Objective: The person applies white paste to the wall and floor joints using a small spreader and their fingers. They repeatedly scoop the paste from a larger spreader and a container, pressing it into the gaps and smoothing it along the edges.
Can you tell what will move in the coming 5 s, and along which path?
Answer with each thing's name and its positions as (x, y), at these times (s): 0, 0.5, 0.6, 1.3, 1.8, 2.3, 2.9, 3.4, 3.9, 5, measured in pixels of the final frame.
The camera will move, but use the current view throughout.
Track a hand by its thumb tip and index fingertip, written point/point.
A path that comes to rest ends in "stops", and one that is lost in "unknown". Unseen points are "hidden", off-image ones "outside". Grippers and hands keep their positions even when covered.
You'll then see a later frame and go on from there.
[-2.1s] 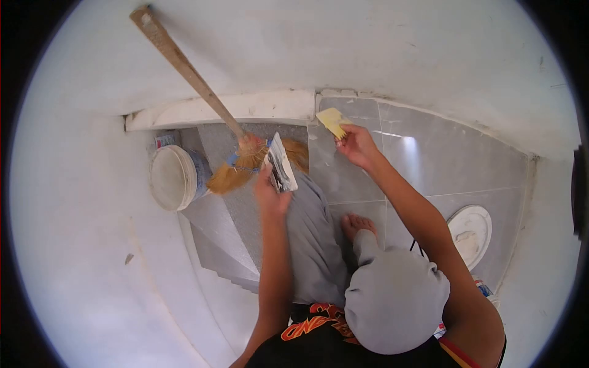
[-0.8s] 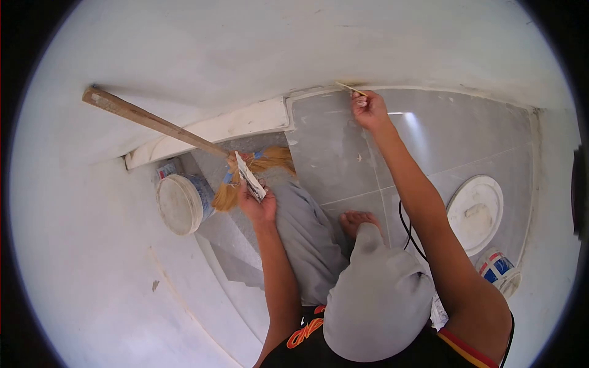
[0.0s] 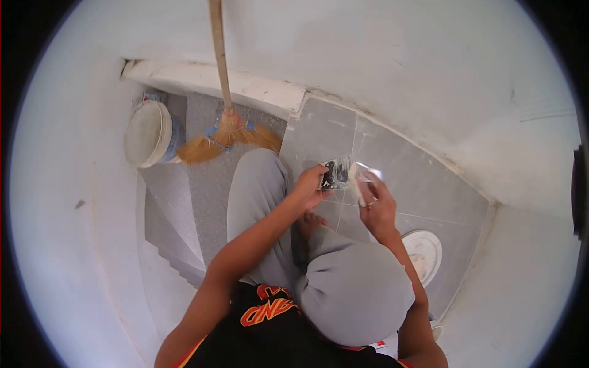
small yellow plastic spreader: (362, 182) (386, 194) (379, 195) (386, 184) (374, 203) (373, 231) (379, 235) (356, 181) (330, 120) (320, 98)
large paste-covered metal spreader: (336, 174) (324, 146) (331, 150) (335, 177) (251, 161) (244, 154) (267, 154) (303, 161) (262, 144) (259, 141)
left hand: (324, 165)/(330, 165) (308, 149)/(310, 142) (317, 155)/(317, 142) (326, 172)/(327, 167) (246, 153)/(253, 145) (237, 149)/(244, 151) (253, 150)/(259, 142) (287, 156)/(292, 144) (250, 146)/(252, 139) (243, 143)/(246, 136)
right hand: (365, 192)/(363, 175) (389, 199)/(385, 194) (383, 201)/(378, 194) (384, 193)/(386, 179) (376, 212)/(376, 206) (371, 237)/(373, 235) (381, 238)/(378, 236) (365, 186)/(358, 182) (337, 123)/(334, 121) (329, 97)/(325, 97)

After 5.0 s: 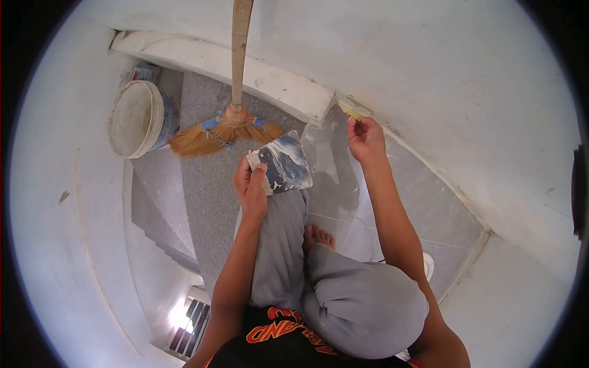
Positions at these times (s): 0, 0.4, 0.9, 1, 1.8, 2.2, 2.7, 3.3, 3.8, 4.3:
small yellow plastic spreader: (351, 110) (346, 106) (363, 119) (362, 133) (359, 191) (366, 157) (340, 106) (354, 122) (345, 110) (321, 148)
large paste-covered metal spreader: (281, 164) (280, 164) (282, 163) (283, 163) (309, 164) (281, 164) (274, 161) stops
left hand: (262, 163)/(264, 154) (259, 164)/(263, 155) (260, 162)/(264, 152) (263, 161)/(268, 150) (296, 179)/(292, 165) (272, 175)/(269, 166) (257, 166)/(256, 157) stops
right hand: (362, 113)/(357, 111) (353, 106)/(350, 104) (369, 121)/(364, 116) (368, 138)/(365, 128) (377, 192)/(369, 184) (373, 159)/(366, 154) (338, 113)/(343, 115) (356, 129)/(356, 127) (349, 119)/(349, 114) (332, 157)/(332, 148)

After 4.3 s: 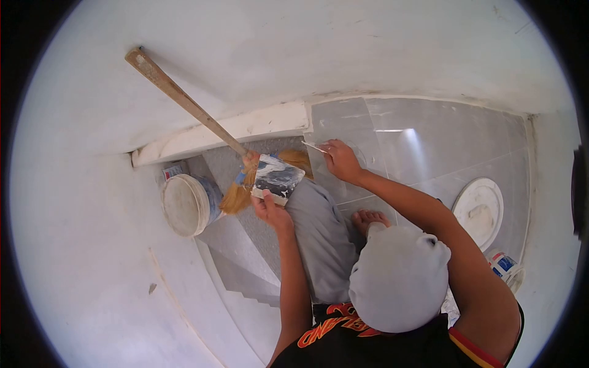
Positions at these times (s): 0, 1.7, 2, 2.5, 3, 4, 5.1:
small yellow plastic spreader: (315, 147) (475, 221) (480, 213) (406, 169) (352, 159) (322, 92) (340, 141)
large paste-covered metal spreader: (277, 179) (453, 225) (446, 194) (367, 162) (315, 157) (277, 163) (277, 163)
left hand: (264, 188)/(263, 182) (444, 222)/(448, 216) (439, 184)/(439, 185) (350, 162)/(356, 156) (299, 157)/(301, 149) (264, 169)/(262, 159) (266, 165)/(268, 160)
right hand: (329, 148)/(324, 141) (475, 232)/(473, 226) (482, 220)/(483, 217) (425, 176)/(404, 165) (373, 155)/(352, 156) (331, 85)/(328, 87) (358, 139)/(344, 136)

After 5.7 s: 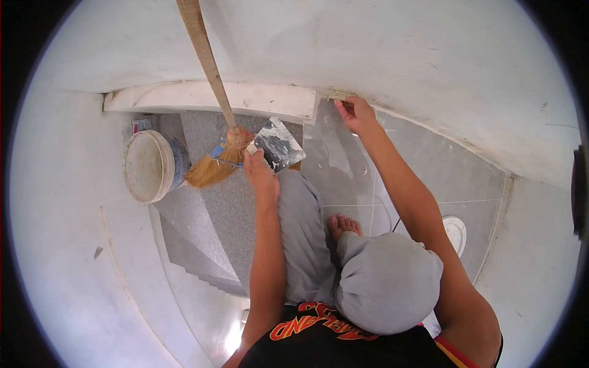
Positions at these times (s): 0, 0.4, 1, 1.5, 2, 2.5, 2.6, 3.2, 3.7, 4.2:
small yellow plastic spreader: (339, 96) (353, 114) (335, 117) (328, 100) (351, 100) (409, 121) (424, 132) (401, 199) (413, 202) (405, 212)
large paste-covered metal spreader: (277, 146) (282, 147) (289, 148) (281, 148) (279, 147) (277, 147) (278, 147) (367, 187) (339, 177) (356, 178)
left hand: (259, 148)/(258, 139) (266, 149)/(268, 141) (274, 148)/(276, 135) (268, 149)/(270, 135) (267, 149)/(269, 136) (264, 149)/(265, 136) (265, 149)/(266, 135) (354, 180)/(360, 177) (327, 172)/(332, 162) (341, 186)/(339, 170)
right hand: (346, 94)/(342, 93) (358, 122)/(354, 116) (346, 117)/(340, 114) (335, 103)/(329, 100) (356, 103)/(353, 100) (413, 124)/(411, 123) (428, 134)/(426, 133) (407, 201)/(406, 189) (417, 209)/(414, 199) (414, 217)/(409, 205)

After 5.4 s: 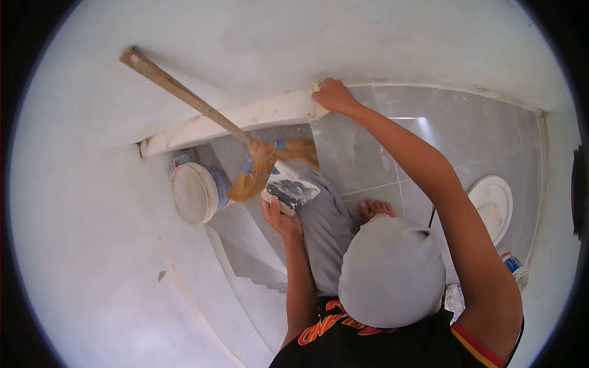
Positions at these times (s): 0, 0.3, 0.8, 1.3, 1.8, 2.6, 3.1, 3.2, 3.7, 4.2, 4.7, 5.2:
small yellow plastic spreader: (319, 102) (328, 103) (315, 103) (361, 163) (361, 168) (325, 121) (317, 98) (326, 100) (320, 106) (328, 101) (311, 102) (337, 156)
large paste-covered metal spreader: (290, 188) (290, 186) (289, 184) (310, 180) (311, 177) (287, 188) (287, 186) (288, 186) (288, 187) (289, 186) (288, 187) (303, 175)
left hand: (274, 195)/(270, 181) (274, 194)/(270, 180) (273, 189)/(274, 178) (294, 182)/(300, 175) (298, 191)/(294, 175) (272, 194)/(271, 187) (272, 194)/(270, 186) (272, 194)/(271, 186) (273, 194)/(272, 185) (272, 193)/(271, 184) (273, 193)/(272, 184) (290, 182)/(294, 174)
right hand: (317, 94)/(321, 97) (328, 96)/(330, 99) (319, 102)/(322, 106) (373, 172)/(358, 163) (368, 171)/(364, 169) (327, 115)/(325, 117) (316, 94)/(320, 97) (326, 94)/(331, 98) (317, 101)/(323, 104) (327, 95)/(332, 99) (312, 95)/(318, 100) (355, 160)/(338, 155)

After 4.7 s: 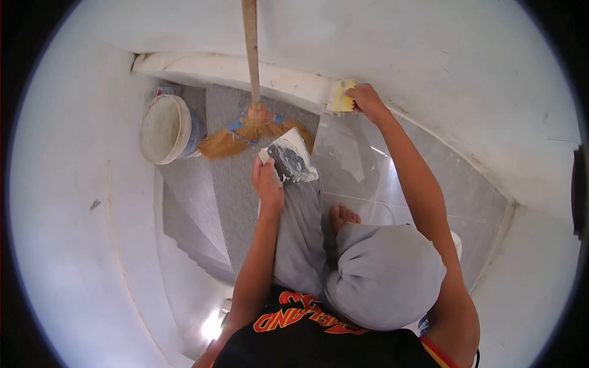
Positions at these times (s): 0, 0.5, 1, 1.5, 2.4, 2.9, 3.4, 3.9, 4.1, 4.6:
small yellow plastic spreader: (341, 96) (352, 151) (331, 121) (333, 106) (420, 229) (419, 265) (428, 246) (409, 181) (442, 161) (438, 149)
large paste-covered metal spreader: (289, 158) (310, 154) (279, 154) (279, 154) (319, 159) (314, 155) (341, 163) (369, 150) (334, 128) (326, 125)
left hand: (271, 158)/(274, 148) (294, 154)/(301, 149) (265, 153)/(271, 137) (265, 152)/(273, 139) (309, 152)/(318, 149) (303, 151)/(312, 145) (330, 152)/(337, 148) (357, 138)/(361, 136) (326, 119)/(330, 114) (317, 116)/(320, 110)
right hand: (347, 91)/(348, 97) (366, 162)/(355, 150) (334, 121)/(332, 120) (339, 107)/(334, 105) (417, 233)/(417, 231) (420, 267)/(420, 265) (424, 252)/(429, 244) (422, 189)/(416, 178) (441, 170)/(441, 159) (439, 160)/(441, 147)

